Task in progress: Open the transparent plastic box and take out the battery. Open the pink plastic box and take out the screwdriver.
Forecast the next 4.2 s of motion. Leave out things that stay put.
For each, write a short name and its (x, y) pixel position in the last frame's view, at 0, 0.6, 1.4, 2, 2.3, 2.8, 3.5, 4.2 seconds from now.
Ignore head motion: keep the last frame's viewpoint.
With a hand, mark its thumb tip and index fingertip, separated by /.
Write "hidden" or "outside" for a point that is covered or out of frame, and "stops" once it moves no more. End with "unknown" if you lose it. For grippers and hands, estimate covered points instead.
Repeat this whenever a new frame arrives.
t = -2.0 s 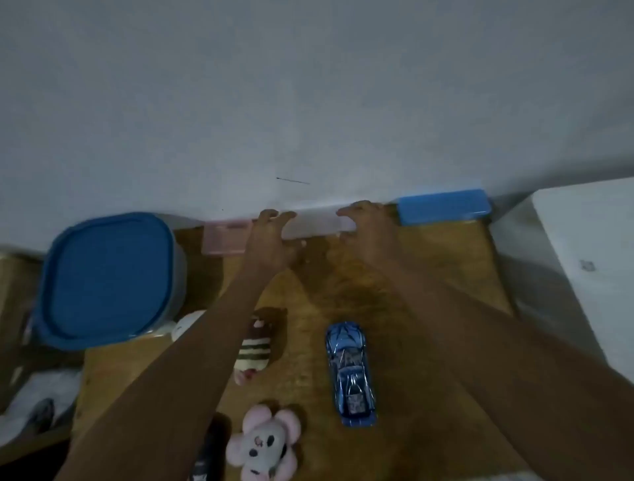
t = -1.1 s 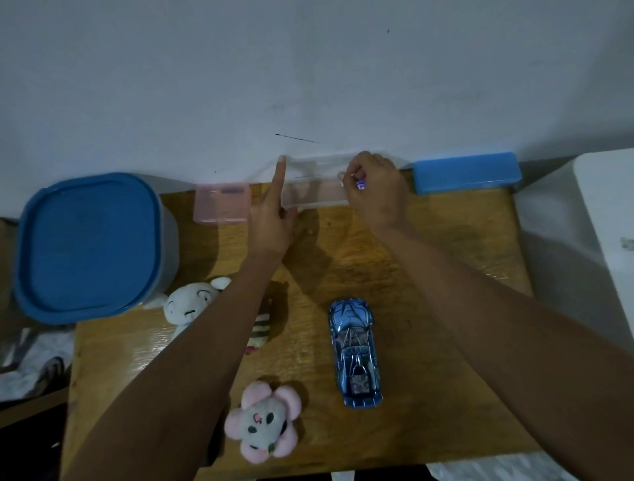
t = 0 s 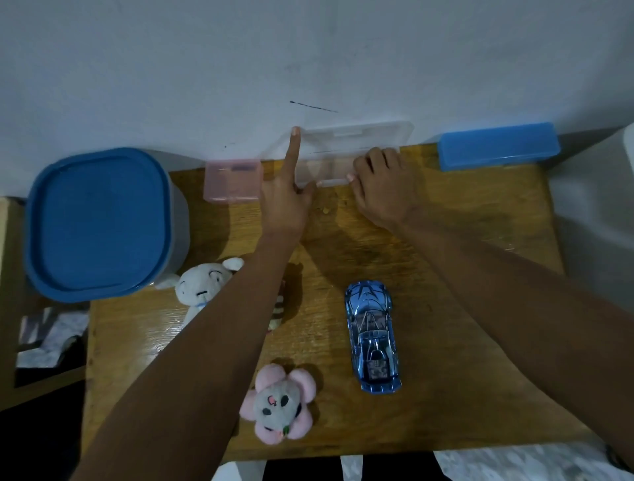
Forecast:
transparent plastic box: (351, 156) (352, 158) (350, 156) (349, 158) (349, 163) (347, 163) (366, 162) (366, 162)
left hand: (314, 181)/(287, 129) (313, 184)/(290, 129) (315, 185)/(292, 132) (314, 185)/(288, 132) (313, 182)/(293, 137) (317, 183)/(304, 160) (242, 183)/(228, 151) (217, 194)/(223, 174)
right hand: (355, 172)/(367, 166) (347, 153)/(365, 168) (354, 194)/(363, 191) (385, 141)/(391, 130) (392, 149)/(395, 140) (373, 166)/(386, 149) (280, 173)/(278, 156) (250, 191)/(234, 177)

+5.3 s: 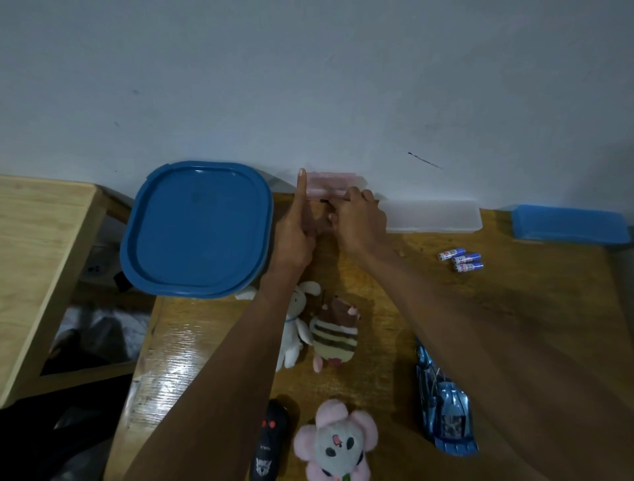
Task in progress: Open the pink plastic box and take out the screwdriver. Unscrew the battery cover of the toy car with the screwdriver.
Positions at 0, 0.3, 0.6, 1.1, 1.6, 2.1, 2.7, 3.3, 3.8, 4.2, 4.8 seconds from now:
pink plastic box: (328, 196) (327, 196) (326, 195) (326, 195) (327, 209) stops
blue toy car: (444, 405) (444, 405) (444, 405) (444, 405) (444, 405) (444, 405) (444, 405) (453, 393) (448, 363) (469, 346) (503, 352)
small screwdriver: hidden hidden hidden (324, 213) (351, 192) (341, 215) (381, 215) (542, 318) (579, 322) (604, 306) outside
left hand: (307, 226)/(296, 173) (308, 226)/(296, 170) (305, 226)/(296, 170) (306, 225)/(296, 170) (309, 219)/(301, 182) (306, 225)/(316, 209) (362, 241)/(359, 219) (488, 414)/(454, 335) (486, 405)/(473, 329) (502, 375)/(495, 330) (503, 336)/(538, 324)
right hand: (332, 212)/(332, 195) (332, 214)/(334, 205) (330, 214)/(332, 193) (330, 214)/(334, 203) (361, 202)/(357, 185) (349, 222)/(346, 212) (389, 225)/(387, 218) (532, 331)/(537, 325) (578, 328)/(578, 318) (616, 318)/(610, 309) outside

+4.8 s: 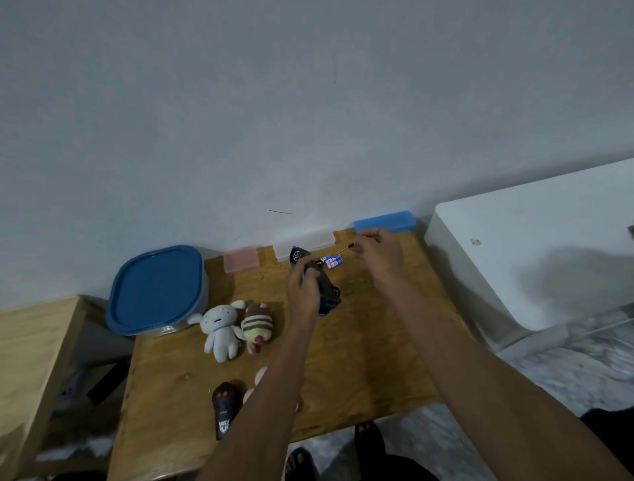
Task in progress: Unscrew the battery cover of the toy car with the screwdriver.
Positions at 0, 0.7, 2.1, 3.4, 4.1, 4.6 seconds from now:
small screwdriver: (350, 246) (335, 243) (330, 241) (319, 238) stops
left hand: (311, 273)/(321, 261) (331, 281)/(316, 257) stops
right hand: (358, 239)/(359, 234) (342, 237)/(346, 232) (339, 236)/(341, 229) (324, 236)/(325, 225) stops

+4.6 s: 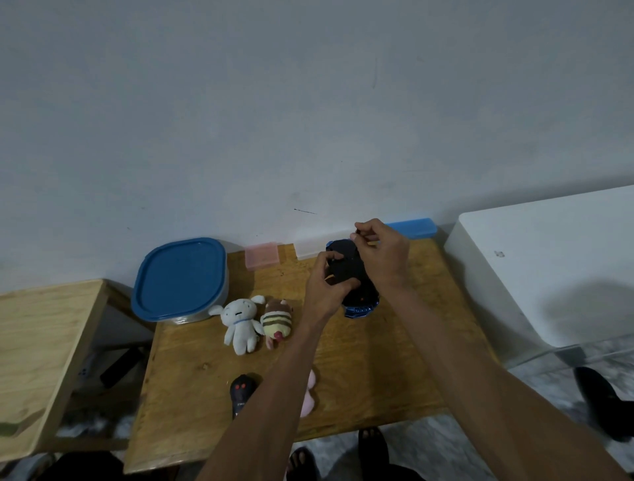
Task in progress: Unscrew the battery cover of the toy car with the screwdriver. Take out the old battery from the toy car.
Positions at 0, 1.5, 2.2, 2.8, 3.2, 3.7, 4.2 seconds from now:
blue toy car: (352, 278) (351, 273) (352, 280) (353, 291) (343, 296) (328, 295) (338, 298)
small screwdriver: (357, 237) (358, 234) (393, 283) (394, 297) (394, 307) (395, 319) hidden
black battery cover: (348, 271) (348, 271) (348, 271) (348, 271) (345, 283) (343, 275) (382, 322)
left hand: (357, 280)/(342, 260) (365, 280)/(344, 257) (362, 290)/(345, 266) (362, 303)/(348, 279) (353, 311)/(339, 284) (339, 307)/(324, 280) (346, 310)/(332, 280)
right hand: (355, 235)/(359, 228) (361, 237)/(359, 226) (393, 291)/(394, 281) (382, 289)/(384, 287) (347, 288)/(345, 281) (353, 273)/(351, 267) (387, 320)/(384, 318)

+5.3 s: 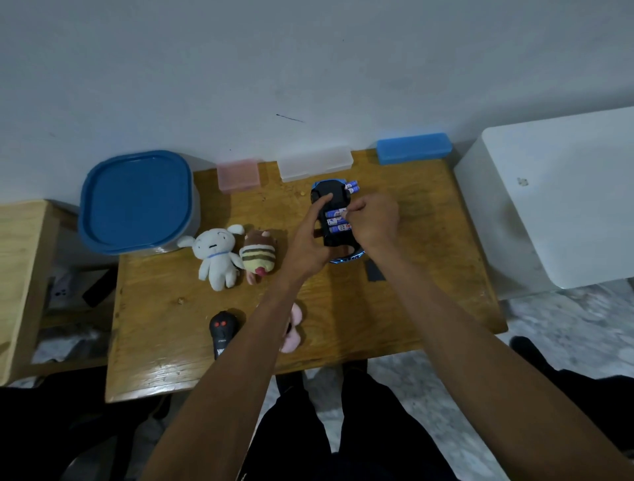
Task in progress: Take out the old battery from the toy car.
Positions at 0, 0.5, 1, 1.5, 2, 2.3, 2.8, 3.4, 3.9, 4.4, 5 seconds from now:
blue toy car: (337, 220) (334, 222) (332, 220) (328, 214) (328, 203) (326, 208) (328, 207) (318, 208) (317, 209) (331, 215) (336, 238)
blue-and-white battery: (336, 212) (328, 216) (343, 196) hidden hidden hidden hidden hidden hidden hidden hidden
blue-and-white battery: (337, 220) (337, 220) (337, 220) (321, 218) (320, 213) (319, 210) (355, 203) (340, 216) (336, 216) (396, 181) hidden
blue-and-white battery: (340, 228) (340, 228) (340, 228) (340, 228) (340, 228) (340, 228) (340, 228) (307, 221) (303, 220) (377, 183) (427, 164)
left hand: (354, 250)/(332, 199) (352, 252)/(328, 205) (347, 249)/(323, 198) (342, 242)/(325, 192) (340, 236)/(323, 187) (337, 240)/(318, 187) (336, 241)/(319, 183) (334, 239)/(310, 185) (332, 239)/(309, 186) (339, 242)/(322, 187) (341, 265)/(328, 217)
right hand: (347, 208)/(349, 206) (339, 205)/(344, 212) (342, 198)/(337, 190) (323, 216)/(326, 213) (324, 208)/(324, 209) (322, 215)/(318, 205) (347, 186)/(351, 212) (334, 210)/(336, 214) (324, 208)/(334, 214) (392, 170)/(375, 172) (408, 170)/(401, 167)

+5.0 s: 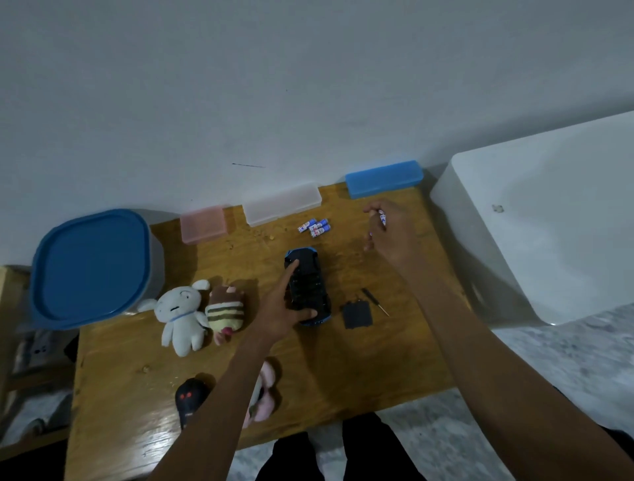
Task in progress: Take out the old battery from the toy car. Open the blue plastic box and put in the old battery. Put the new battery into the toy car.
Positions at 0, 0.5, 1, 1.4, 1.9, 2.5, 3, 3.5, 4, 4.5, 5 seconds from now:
blue toy car: (307, 286) (304, 269) (304, 269) (304, 269) (304, 269) (304, 269) (304, 269) (304, 269) (304, 269) (304, 269) (308, 285)
blue-and-white battery: (382, 218) (401, 198) hidden hidden hidden hidden (386, 185) hidden hidden hidden hidden
left hand: (314, 316)/(297, 264) (343, 239)/(328, 217) (365, 198)/(359, 176) (363, 197)/(354, 166) (364, 197)/(352, 160) (362, 196)/(351, 159) (362, 197)/(348, 159) (374, 190)/(360, 169) (368, 191)/(362, 177) (313, 235)/(312, 221) (322, 307)/(299, 253)
right hand: (373, 212)/(365, 208) (388, 192)/(389, 194) (389, 186)/(388, 171) (389, 176)/(390, 165) (376, 170)/(387, 171) (372, 175)/(380, 176) (386, 164)/(391, 151) (392, 181)/(399, 173) (393, 181)/(403, 172) (326, 224)/(315, 216) (305, 241)/(306, 227)

